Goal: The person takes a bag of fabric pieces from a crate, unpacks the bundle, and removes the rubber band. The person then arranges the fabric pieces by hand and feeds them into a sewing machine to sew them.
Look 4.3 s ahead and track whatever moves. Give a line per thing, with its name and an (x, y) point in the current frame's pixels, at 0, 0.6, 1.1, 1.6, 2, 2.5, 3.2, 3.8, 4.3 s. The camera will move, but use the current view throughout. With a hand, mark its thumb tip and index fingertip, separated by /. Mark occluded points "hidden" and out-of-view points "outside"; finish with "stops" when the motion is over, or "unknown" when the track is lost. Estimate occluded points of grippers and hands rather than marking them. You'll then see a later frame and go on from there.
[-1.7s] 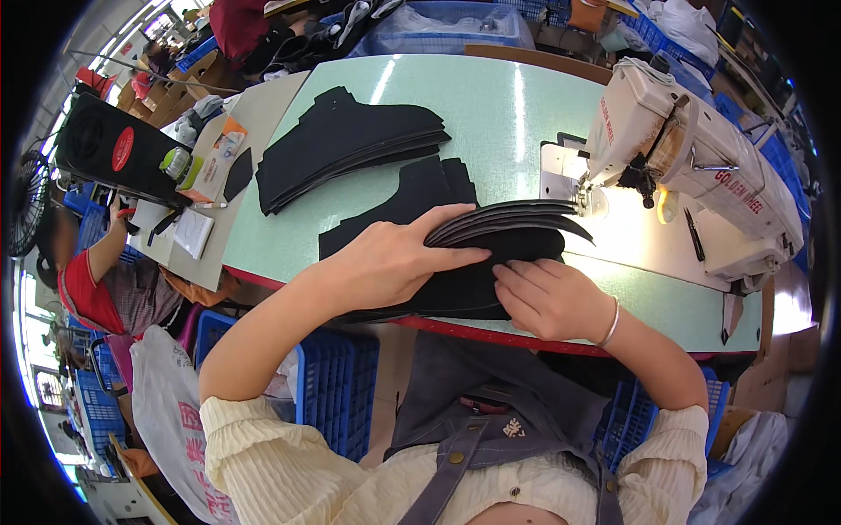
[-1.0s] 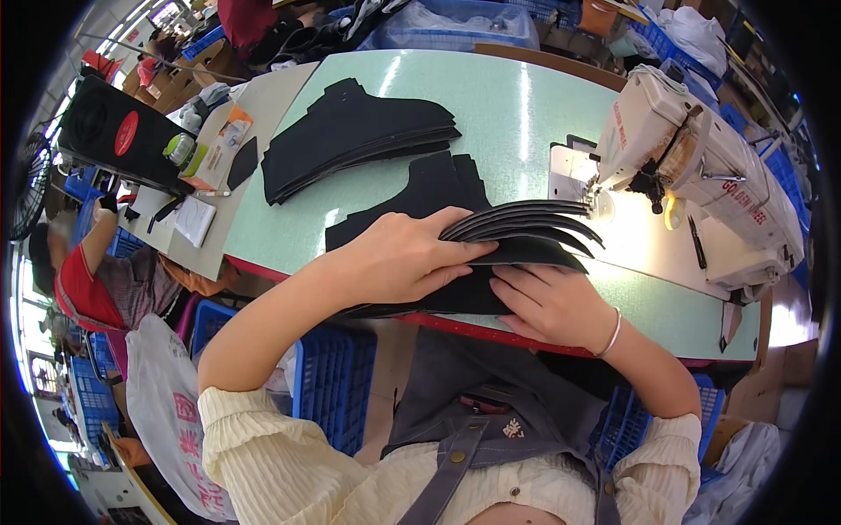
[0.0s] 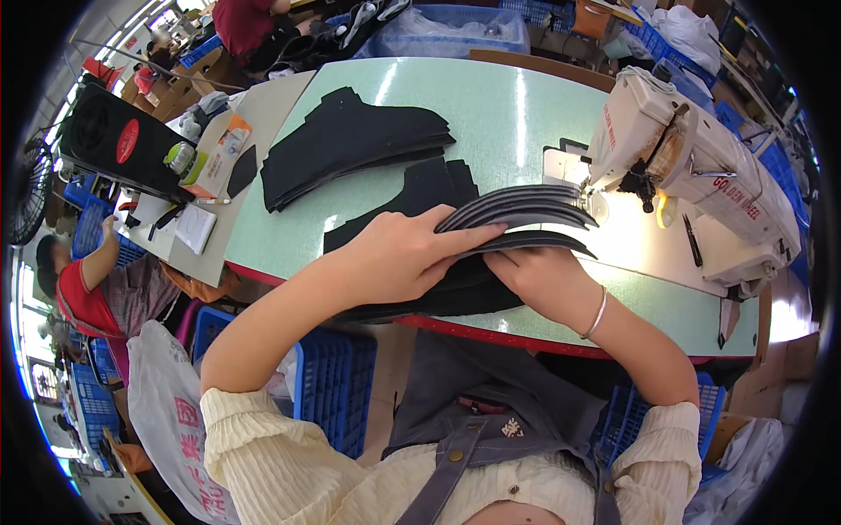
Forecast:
batch of black fabric pieces: (467, 213) (438, 174) (319, 104) (331, 122) stops
batch of black fabric pieces: hidden hidden (423, 250) (423, 250) (423, 250) (440, 235) stops
left hand: (434, 262)/(496, 231) (411, 222)/(471, 172) (315, 104)/(354, 58) (336, 134)/(339, 71) (410, 190)/(408, 127) (428, 268)/(461, 247) (431, 285)/(468, 259) (435, 283)/(470, 255) (432, 277)/(473, 259)
right hand: (505, 270)/(490, 251) (501, 309)/(480, 299) (481, 302)/(472, 271) (488, 292)/(475, 271) (489, 286)/(481, 268) (504, 304)/(494, 276) (505, 301)/(496, 282) (502, 284)/(493, 264) (497, 312)/(489, 285)

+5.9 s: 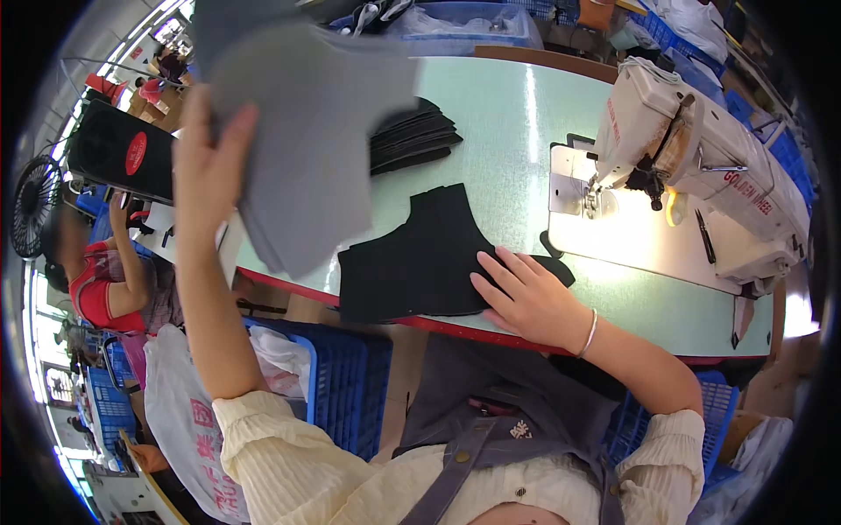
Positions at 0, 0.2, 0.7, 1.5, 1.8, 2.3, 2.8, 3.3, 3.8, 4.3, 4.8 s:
batch of black fabric pieces: (300, 131) (197, 38) (335, 119) stops
thin bundle of black boot-shaped fabric pieces: (431, 262) (431, 262) (428, 257) (444, 260) (456, 300) (485, 283) (486, 283) (515, 291) stops
white rubber band: hidden hidden hidden hidden hidden hidden hidden hidden (638, 67) (686, 74) (667, 164)
left hand: (257, 114)/(244, 93) (190, 69)/(180, 49) (377, 162)/(394, 107) (420, 320)/(445, 273) (423, 354)/(445, 283) (462, 343)/(476, 244) (466, 342)/(499, 252) (489, 342)/(524, 267) unknown
right hand: (486, 315)/(479, 277) (487, 316)/(480, 279) (485, 302)/(486, 276) (497, 294)/(493, 272) (502, 350)/(482, 310) (507, 290)/(525, 225) (515, 281)/(513, 229) (650, 66)/(644, 58) (652, 64)/(650, 64) (715, 69)/(710, 77) (612, 327)/(609, 254)

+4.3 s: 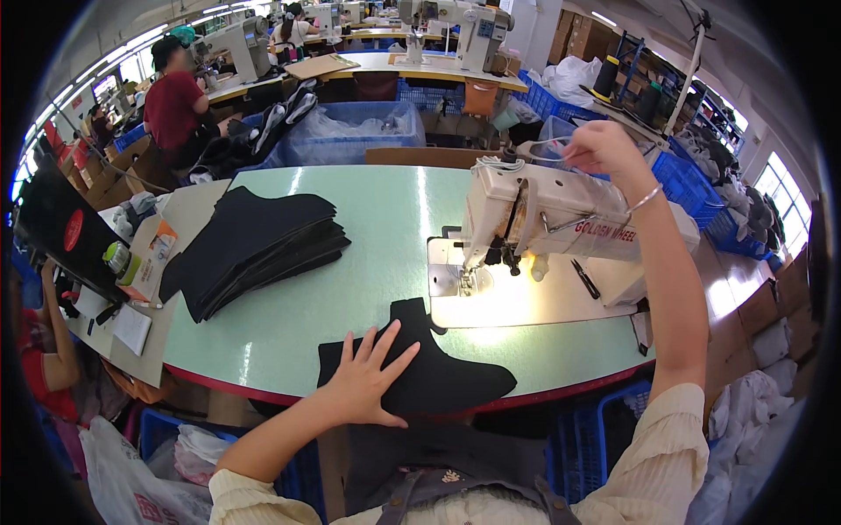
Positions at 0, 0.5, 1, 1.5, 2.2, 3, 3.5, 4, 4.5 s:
thin bundle of black boot-shaped fabric pieces: (414, 367) (415, 372) (444, 362) (429, 308) (429, 365) (674, 484) (655, 417) (643, 414) (643, 414)
white rubber band: (545, 148) (519, 249) (477, 364) (455, 371) (445, 378) (656, 495) (653, 424) (643, 419) (643, 419)
left hand: (403, 425)/(418, 346) (402, 370)/(375, 334) (424, 346)/(418, 328) (446, 395)/(437, 385) (448, 398)/(450, 381) (493, 363)/(495, 357) unknown
right hand: (569, 137)/(567, 144) (501, 374)/(485, 317) (449, 368)/(455, 331) (451, 338)/(435, 326) (450, 384)/(445, 375) (665, 501)/(671, 494) (668, 438)/(681, 431) (615, 454)/(624, 442) (595, 375)/(594, 363)

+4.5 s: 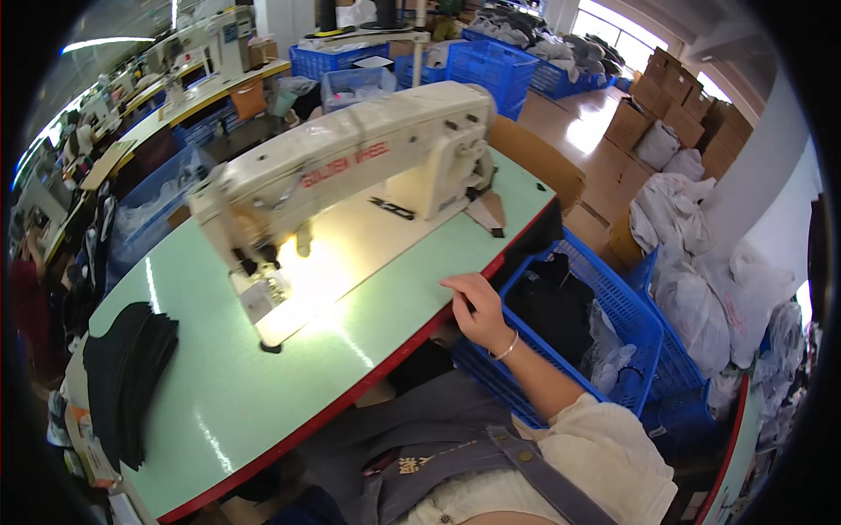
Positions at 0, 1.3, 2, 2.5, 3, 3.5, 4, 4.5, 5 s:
thick stack of black boot-shaped fabric pieces: (125, 370) (125, 370) (141, 371) (137, 420) (133, 410) stops
left hand: (314, 505)/(319, 476) (240, 524)/outside (135, 353)/(111, 349) (129, 432)/(106, 405) (145, 385)/(126, 357) (207, 365)/(208, 346) (217, 362)/(219, 344) (211, 374)/(211, 357) (215, 371)/(216, 359)
right hand: (458, 292)/(446, 283) (408, 290)/(400, 279) (149, 292)/(159, 308) (150, 376)/(155, 377) (395, 337)/(372, 338) (567, 338)/(579, 318) (565, 334)/(587, 320) (553, 332)/(579, 302) (542, 359)/(552, 325)

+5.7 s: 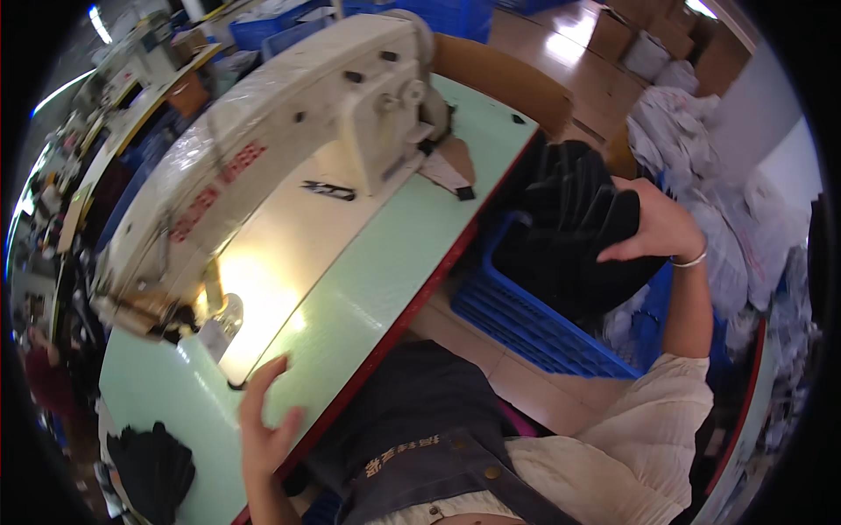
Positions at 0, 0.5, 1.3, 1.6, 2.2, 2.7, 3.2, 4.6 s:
fanned stack of black fabric pieces: (578, 230) (302, 303) (311, 330) (317, 342) (383, 245) (397, 250) (384, 232) (384, 232)
black thread snips: (328, 190) (328, 190) (358, 220) (310, 187) (320, 183) hidden hidden hidden
black fabric piece with grey backing: hidden hidden hidden hidden hidden (127, 468) (126, 459) (256, 383)
black boot-shaped fabric piece: hidden hidden hidden hidden hidden (393, 246) (323, 313) (331, 362)
left hand: (301, 408)/(279, 363) (351, 398)/(262, 346) (335, 419)/(292, 347) (331, 430)/(292, 361) (425, 304)/(384, 224) (169, 466)/(146, 454) (148, 491)/(137, 483) (277, 383)/(258, 353)
right hand: (603, 257)/(590, 203) (311, 342)/(273, 346) (369, 228)/(366, 213) (324, 197)/(324, 190) (413, 252)/(389, 210) (460, 209)/(401, 194) (326, 313)/(292, 320) (305, 338)/(281, 323)

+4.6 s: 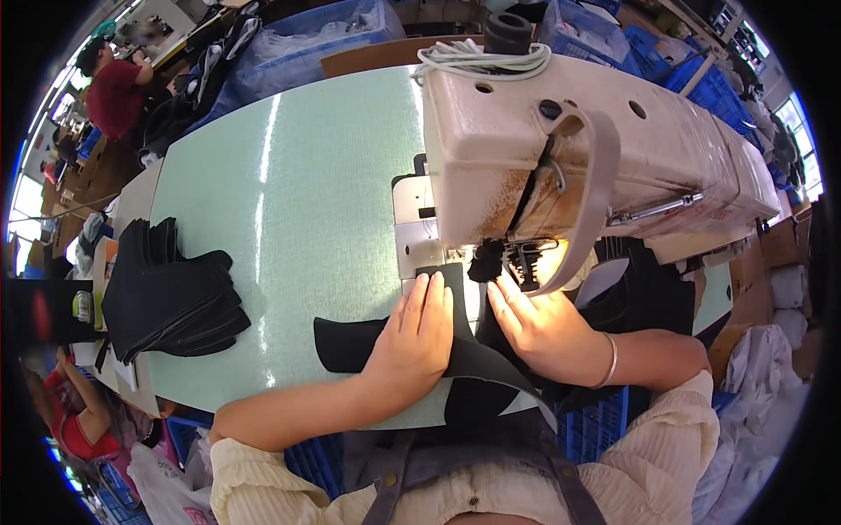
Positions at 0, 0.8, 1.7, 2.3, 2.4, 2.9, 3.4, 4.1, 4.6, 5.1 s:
black fabric piece with grey backing: (440, 339) (439, 340) (437, 342) (437, 337) (435, 334) (434, 329) (433, 323) (433, 310) stops
black boot-shaped fabric piece: (499, 357) (496, 361) (493, 364) (493, 359) (492, 357) (489, 353) (488, 351) stops
right hand: (513, 328)/(503, 294) (500, 337)/(486, 302) (498, 335)/(488, 307) (501, 334)/(487, 299) (503, 334)/(487, 298) (505, 327)/(483, 287) (508, 323)/(476, 281) (501, 323)/(479, 281) stops

